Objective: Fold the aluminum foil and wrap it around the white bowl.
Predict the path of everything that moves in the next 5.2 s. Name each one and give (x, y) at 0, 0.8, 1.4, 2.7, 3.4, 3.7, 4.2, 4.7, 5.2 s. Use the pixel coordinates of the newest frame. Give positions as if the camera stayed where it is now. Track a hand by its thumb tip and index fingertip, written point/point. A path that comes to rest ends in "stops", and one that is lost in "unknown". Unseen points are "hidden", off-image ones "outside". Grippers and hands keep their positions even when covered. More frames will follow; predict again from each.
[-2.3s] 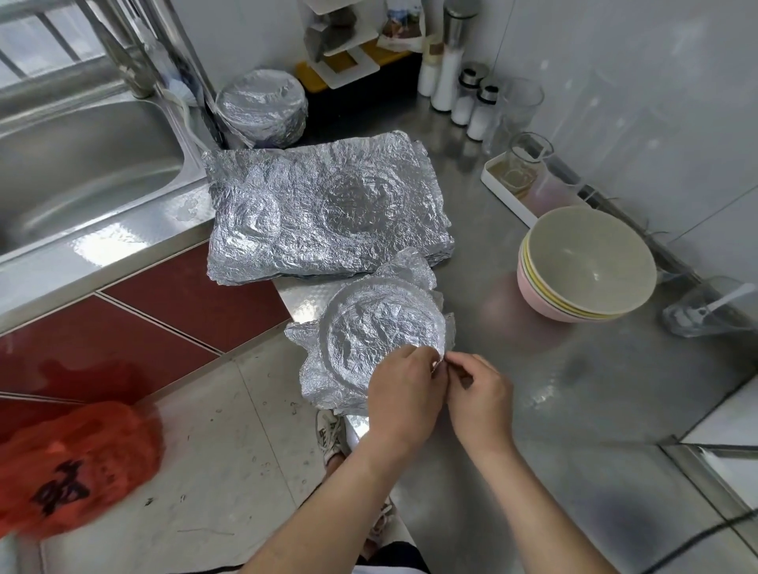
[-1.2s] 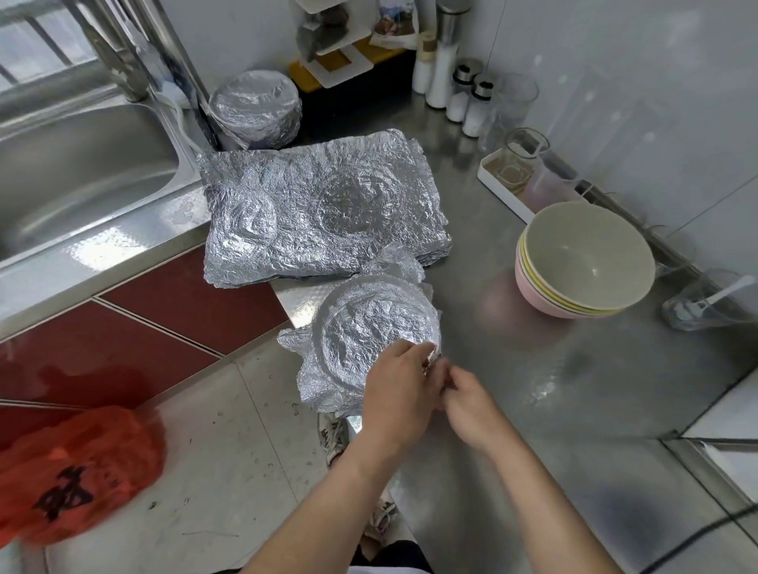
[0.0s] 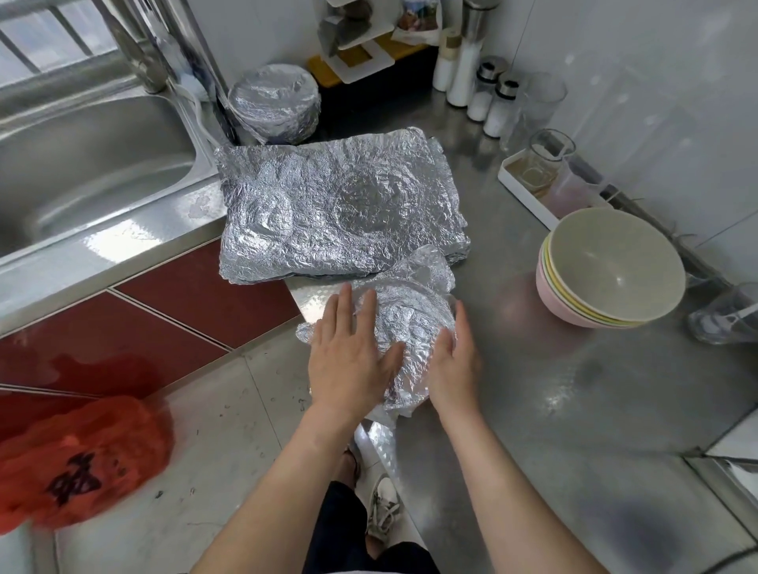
left hand: (401, 335)/(367, 288) (438, 375)/(431, 330) (364, 313)/(352, 269) (345, 326)/(331, 294) (362, 342)/(340, 306) (326, 314)/(320, 281) (326, 323)/(308, 298) (329, 316)/(325, 293) (348, 303)/(347, 284)
right hand: (448, 329)/(455, 298) (438, 312)/(435, 293) (453, 288)/(483, 248) (421, 301)/(414, 291) (411, 285)/(407, 266) (434, 300)/(431, 285) (425, 297)/(422, 281) (441, 311)/(424, 302) (413, 283)/(424, 307)

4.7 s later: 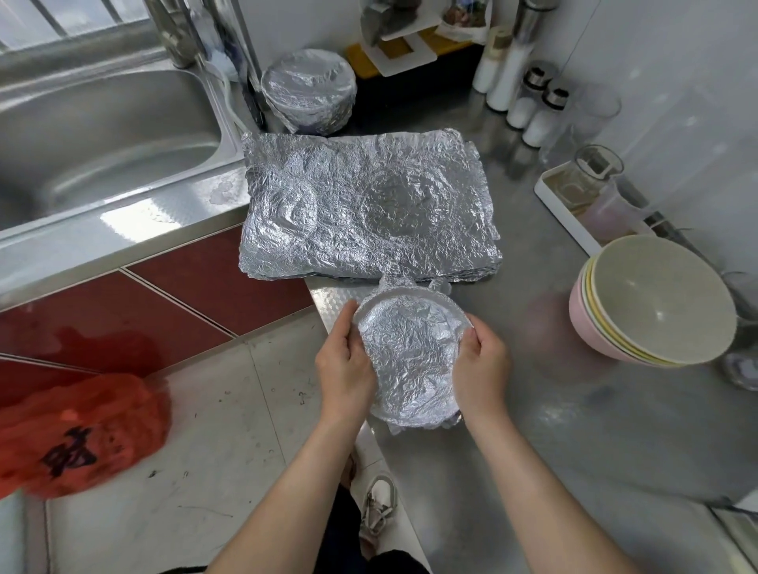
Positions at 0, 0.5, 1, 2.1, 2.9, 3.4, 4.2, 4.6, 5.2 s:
foil-covered bowl: (411, 355) (421, 369) (419, 371) (418, 376) (422, 372) (426, 371) (431, 347) (435, 347) (437, 351)
left hand: (353, 324)/(349, 298) (374, 313)/(374, 292) (391, 297)/(399, 278) (409, 299)/(396, 321) (385, 302)/(390, 304) (386, 314)/(378, 286) (371, 368)/(352, 340) (381, 286)/(388, 278) (387, 286)/(376, 269)
right hand: (470, 330)/(451, 318) (443, 298)/(453, 324) (438, 296)/(427, 290) (429, 304)/(418, 298) (429, 305)/(428, 283) (480, 338)/(475, 321) (538, 334)/(531, 322) (503, 356)/(476, 342) (498, 299)/(487, 286)

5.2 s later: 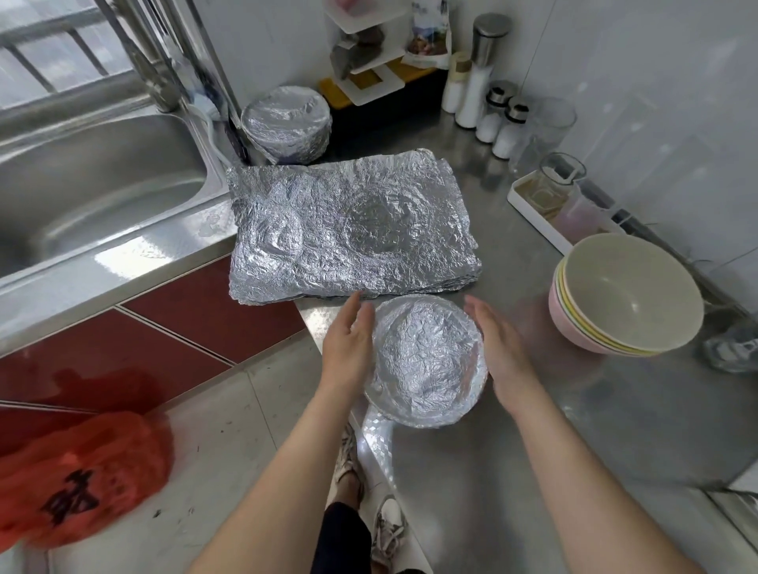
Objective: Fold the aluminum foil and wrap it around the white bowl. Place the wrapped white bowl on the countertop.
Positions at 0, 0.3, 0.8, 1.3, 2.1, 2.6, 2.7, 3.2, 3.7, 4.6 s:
foil-covered bowl: (424, 360) (423, 362) (433, 403) (431, 400) (437, 374) (435, 245) (429, 227) (386, 115) (361, 103) (354, 86)
stack of aluminum foil sheets: (352, 227) (352, 227) (352, 227) (352, 227) (354, 230) (365, 282) (370, 311) (397, 349) stops
left hand: (371, 302)/(360, 286) (380, 303)/(393, 327) (376, 345)/(396, 348) (412, 323)/(418, 315) (365, 283)/(372, 271) (381, 319)/(380, 307) (379, 315)/(390, 307) (379, 130)/(368, 119) (343, 132)/(342, 126) (343, 137)/(346, 142)
right hand: (478, 305)/(468, 294) (457, 306)/(443, 321) (453, 332)/(460, 363) (452, 333)/(445, 321) (467, 323)/(458, 336) (490, 245)/(473, 273) (487, 234)/(474, 249) (462, 165)/(447, 175) (413, 129)/(407, 127) (407, 125)/(402, 126)

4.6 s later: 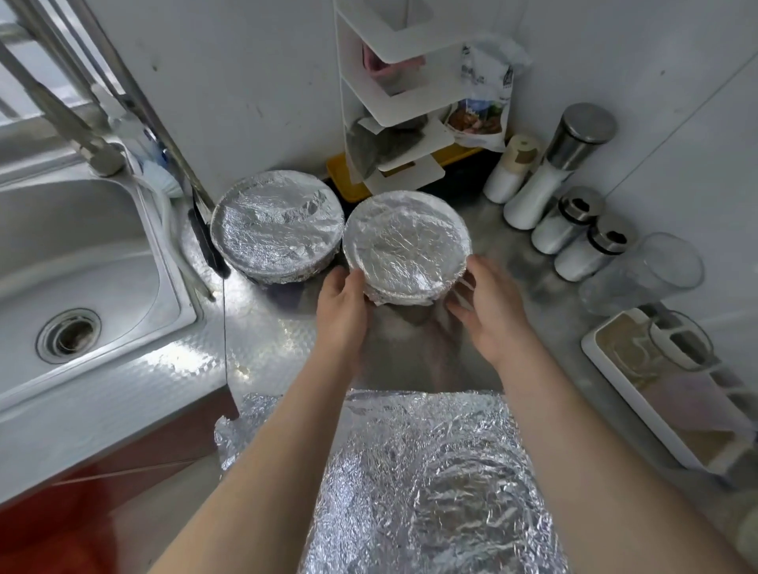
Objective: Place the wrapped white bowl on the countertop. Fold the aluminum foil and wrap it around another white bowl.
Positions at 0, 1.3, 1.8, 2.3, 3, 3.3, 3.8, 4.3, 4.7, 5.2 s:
stack of aluminum foil sheets: (409, 491) (416, 466) (416, 442) (429, 448) (469, 470) stops
aluminum foil sheet: hidden hidden hidden (431, 460) (429, 464) (467, 562) outside outside outside outside
left hand: (366, 273)/(366, 268) outside/(279, 535) (315, 523)/(321, 565) (311, 519)/(328, 544) (264, 523)/(226, 469) (323, 490)/(263, 416) outside outside outside outside
right hand: (459, 256)/(451, 254) (541, 470)/(543, 481) (525, 388)/(522, 394) (422, 471)/(439, 394) (399, 509)/(400, 517) outside outside outside outside outside

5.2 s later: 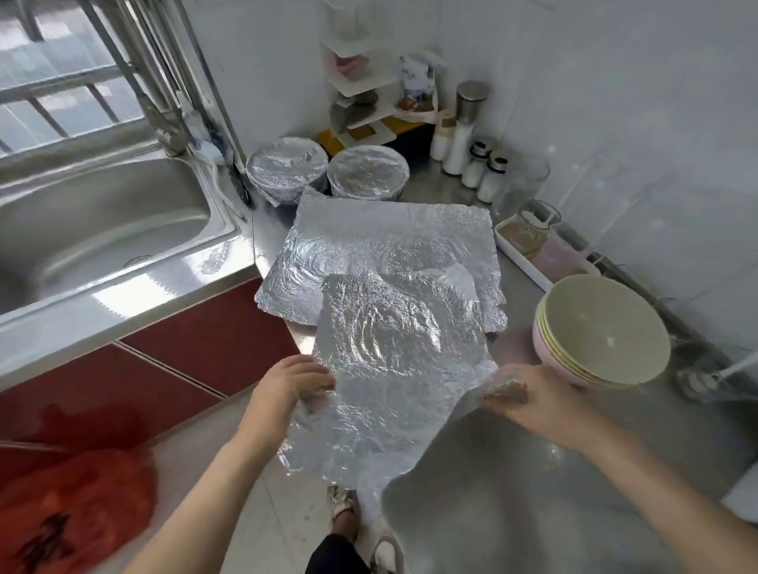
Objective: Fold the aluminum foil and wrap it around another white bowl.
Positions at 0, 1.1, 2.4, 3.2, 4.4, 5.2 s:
aluminum foil sheet: (391, 373) (405, 353) (400, 354) (401, 354) (399, 349) (366, 276)
white bowl: (606, 330) (606, 330) (606, 330) (606, 330) (606, 330) (623, 319)
left hand: (324, 395)/(339, 391) (329, 409)/(320, 431) (390, 405)/(394, 392) (411, 412)/(396, 368) (339, 411)/(333, 396) (331, 356)/(322, 321)
right hand: (472, 401)/(469, 396) (479, 384)/(477, 383) (484, 378)/(495, 390) (445, 430)/(461, 391) (495, 397)/(491, 361) (582, 341)/(577, 356)

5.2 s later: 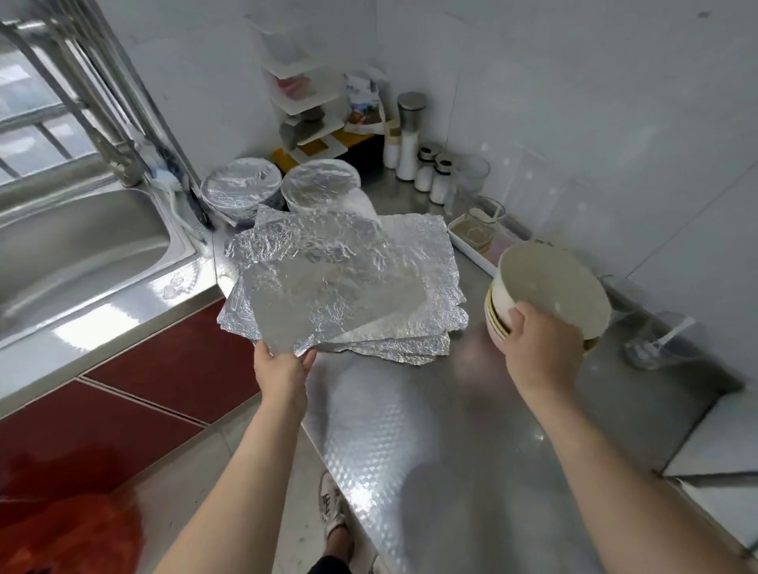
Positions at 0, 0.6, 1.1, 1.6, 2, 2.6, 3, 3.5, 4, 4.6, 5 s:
stack of aluminum foil sheets: (373, 290) (373, 290) (373, 290) (355, 275) (357, 263) (337, 269) stops
aluminum foil sheet: (326, 279) (314, 280) (314, 280) (314, 280) (314, 282) (325, 265) (329, 271) (341, 305) (350, 289) (324, 303) (356, 369)
white bowl: (552, 291) (398, 353) (372, 393) (382, 395) (382, 395) (382, 395) (382, 395) (382, 395) (382, 395) (382, 395) hidden
left hand: (296, 360)/(284, 327) (319, 338)/(326, 332) (313, 383)/(332, 350) (314, 344)/(323, 342) (347, 354)/(326, 305) (311, 297)/(318, 288) (296, 287)/(301, 281) (245, 324)/(286, 282) (314, 281)/(321, 275) (290, 354)/(288, 334) (297, 380)/(288, 386)
right hand: (527, 318)/(522, 332) (401, 401)/(393, 405) (447, 347)/(456, 348) (418, 323)/(434, 329) (442, 277)/(441, 279) (363, 291)/(348, 248) (367, 265)/(363, 268) (394, 261)/(390, 265) (394, 230)/(374, 207) (411, 326)/(433, 295) (446, 333)/(499, 287)

